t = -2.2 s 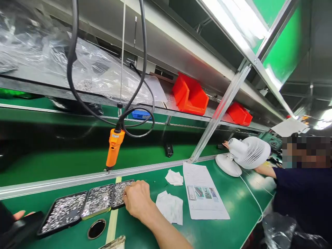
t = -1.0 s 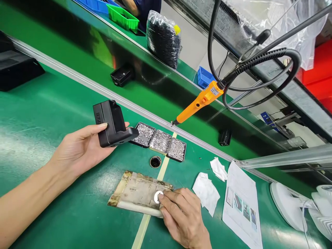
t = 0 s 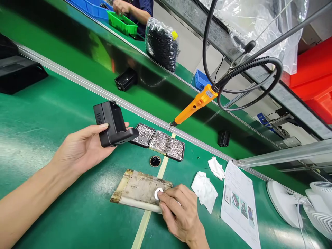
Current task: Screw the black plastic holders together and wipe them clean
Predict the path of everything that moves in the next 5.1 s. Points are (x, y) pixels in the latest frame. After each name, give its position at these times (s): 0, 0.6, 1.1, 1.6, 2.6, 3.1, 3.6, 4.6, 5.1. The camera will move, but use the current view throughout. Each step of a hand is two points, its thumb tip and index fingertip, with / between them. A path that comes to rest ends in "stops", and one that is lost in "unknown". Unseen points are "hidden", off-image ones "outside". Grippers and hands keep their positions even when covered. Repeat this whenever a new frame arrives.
black plastic holder: (113, 125) (138, 164) (170, 176) (163, 190) (158, 195) (157, 195) (148, 154) (150, 155) (151, 156)
left hand: (111, 126)/(118, 117) (141, 163)/(149, 149) (154, 181)/(160, 150) (144, 195)/(152, 168) (131, 202)/(152, 175) (135, 204)/(153, 175) (135, 154)/(138, 146) (135, 151)/(139, 140) (137, 152)/(141, 142)
right hand: (164, 203)/(158, 195) (158, 203)/(146, 191) (181, 198)/(191, 170) (178, 210)/(190, 179) (177, 217)/(178, 183) (171, 218)/(180, 186) (178, 206)/(173, 197) (169, 202)/(160, 194) (165, 194)/(161, 193)

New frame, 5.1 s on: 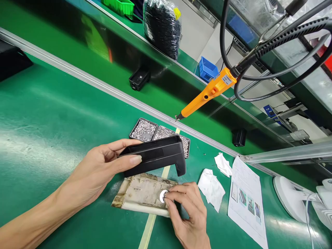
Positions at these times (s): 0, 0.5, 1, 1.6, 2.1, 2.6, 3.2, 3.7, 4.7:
black plastic holder: (154, 156) (153, 156) (162, 180) (161, 199) (163, 199) (167, 196) (167, 196) (167, 196) (168, 199)
left hand: (139, 153)/(143, 141) (138, 156)/(142, 140) (149, 188)/(151, 164) (142, 209)/(157, 179) (145, 207)/(163, 179) (146, 167)/(155, 155) (170, 140)/(165, 144) (169, 141)/(164, 144) (159, 192)/(166, 198)
right hand: (171, 197)/(167, 197) (171, 197)/(166, 196) (197, 210)/(206, 175) (182, 213)/(177, 192) (182, 221)/(182, 193) (207, 183)/(191, 172) (200, 176)/(184, 173) (198, 177)/(182, 175) (194, 175)/(180, 176)

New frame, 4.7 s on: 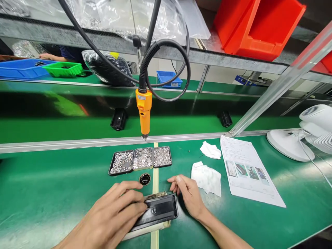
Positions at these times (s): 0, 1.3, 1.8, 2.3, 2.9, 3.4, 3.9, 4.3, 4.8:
orange electric screwdriver: (144, 111) (144, 111) (144, 111) (144, 111) (144, 115) (146, 137) (127, 148) (123, 153) (122, 153)
small silver screw: hidden hidden hidden hidden hidden (131, 183) (136, 189) (134, 192) (132, 192)
left hand: (137, 209)/(148, 211) (138, 241)/(155, 211) (125, 162)/(125, 161) (125, 158)/(126, 161) (124, 179)/(128, 177) (129, 183)/(133, 183) (132, 188)/(134, 183) (130, 190)/(133, 185) (130, 190)/(132, 180)
right hand: (177, 176)/(168, 183) (176, 179)/(167, 185) (176, 179)/(167, 186) (178, 176)/(169, 184) (135, 113)/(142, 108) (145, 126)/(141, 130) (128, 140)/(124, 150) (121, 147)/(119, 158) (123, 147)/(120, 156)

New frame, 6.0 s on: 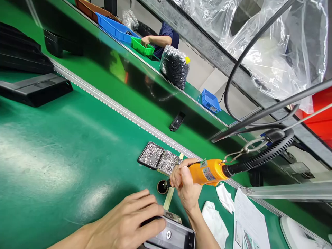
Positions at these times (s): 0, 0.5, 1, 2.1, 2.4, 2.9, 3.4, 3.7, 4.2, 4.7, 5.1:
black plastic holder: (168, 234) (168, 234) (166, 234) (166, 236) (166, 236) (164, 229) (169, 216) (152, 184) (149, 181) stops
orange electric screwdriver: (202, 173) (208, 172) (285, 225) outside outside (262, 196) (199, 120) stops
white wiping cloth: (215, 223) (215, 223) (215, 223) (215, 223) (215, 223) (215, 223) (210, 223) (206, 214) (153, 198) (143, 201) (153, 189)
small silver screw: (164, 185) (167, 186) (186, 228) (167, 240) (168, 240) hidden hidden hidden hidden hidden hidden
left hand: outside/(167, 229) outside/(166, 227) outside/(167, 224) outside/(173, 221) outside/(171, 223) (158, 248)/(169, 224) (178, 224)/(181, 198) (165, 179)/(165, 180) (154, 176)/(158, 179) (151, 173)/(157, 176) (151, 174)/(158, 174)
right hand: (183, 165)/(183, 167) (193, 163)/(191, 167) (271, 209)/(254, 212) outside (207, 243)/outside (249, 191)/(247, 184) (216, 214)/(215, 203) (213, 214)/(209, 213) (161, 205)/(159, 190) (159, 201)/(154, 198) (156, 204)/(155, 183)

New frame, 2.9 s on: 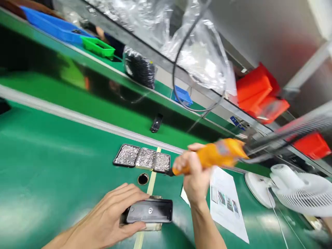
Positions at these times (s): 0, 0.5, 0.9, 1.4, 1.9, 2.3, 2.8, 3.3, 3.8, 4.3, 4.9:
black plastic holder: (149, 211) (157, 200) (134, 180) (129, 178) (127, 177) (129, 177) (127, 181) (125, 178) stops
orange electric screwdriver: (210, 157) (164, 115) stops
white wiping cloth: (185, 195) (193, 194) (186, 188) (130, 186) (122, 192) (130, 180) (140, 195) (125, 188) (132, 180) (130, 183) (143, 191)
left hand: (142, 222)/(150, 202) (156, 198)/(158, 180) (139, 169)/(142, 171) (128, 169)/(134, 171) (124, 167)/(133, 169) (125, 167)/(134, 167) (126, 167)/(137, 168) (121, 165)/(132, 167) (122, 166)/(132, 167) (121, 167)/(132, 167) (123, 165)/(133, 164)
right hand: (190, 153)/(191, 150) (192, 185)/(190, 178) (187, 184)/(184, 185) (137, 188)/(132, 177) (135, 185)/(131, 186) (133, 190)/(129, 173) (148, 178)/(142, 176) (133, 193)/(128, 177) (135, 193)/(128, 177) (138, 192)/(130, 177) (146, 180)/(140, 177)

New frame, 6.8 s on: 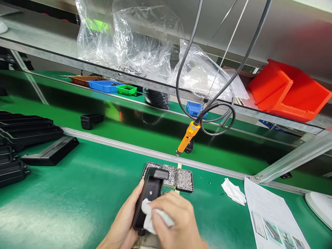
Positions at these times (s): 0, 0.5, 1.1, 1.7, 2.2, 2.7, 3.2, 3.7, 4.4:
white wiping cloth: (154, 215) (155, 203) (155, 206) (155, 207) (159, 208) (155, 210) (157, 205) (152, 211) (155, 205)
right hand: (159, 206)/(151, 207) (162, 200)/(155, 194) (158, 208)/(154, 200) (156, 210)/(153, 200) (165, 209)/(156, 206) (158, 212)/(151, 208) (159, 212)/(155, 200) (156, 213)/(153, 199) (165, 215)/(153, 197)

